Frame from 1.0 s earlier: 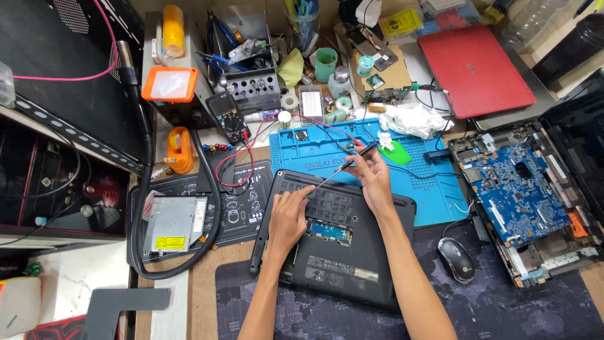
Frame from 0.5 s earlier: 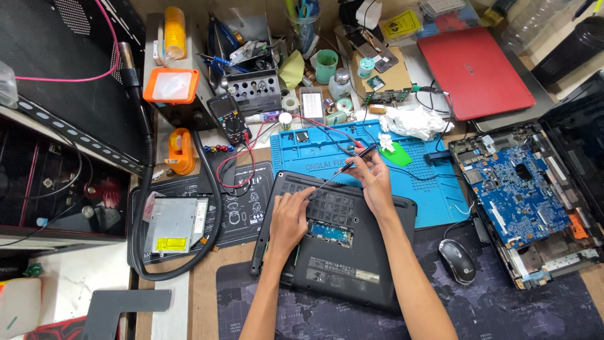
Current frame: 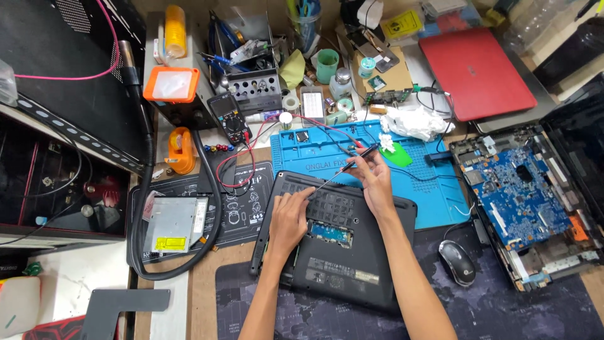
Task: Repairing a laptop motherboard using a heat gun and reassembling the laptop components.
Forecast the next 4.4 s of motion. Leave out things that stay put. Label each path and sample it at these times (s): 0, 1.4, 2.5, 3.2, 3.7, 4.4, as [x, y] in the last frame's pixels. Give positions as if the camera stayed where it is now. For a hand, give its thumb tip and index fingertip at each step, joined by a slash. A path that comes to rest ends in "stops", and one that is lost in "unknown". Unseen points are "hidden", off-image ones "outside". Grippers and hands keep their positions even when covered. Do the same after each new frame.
black-handled screwdriver: [349, 164] [348, 167] [349, 167] [346, 167] [393, 171] [450, 193]
left hand: [305, 200]/[316, 190] [308, 202]/[318, 190] [304, 201]/[316, 189] [304, 201]/[315, 189] [326, 208]/[314, 179] [348, 203]/[347, 182]
right hand: [357, 157]/[359, 150] [354, 161]/[353, 153] [357, 161]/[356, 152] [353, 163]/[355, 155] [409, 168]/[437, 153] [458, 192]/[476, 183]

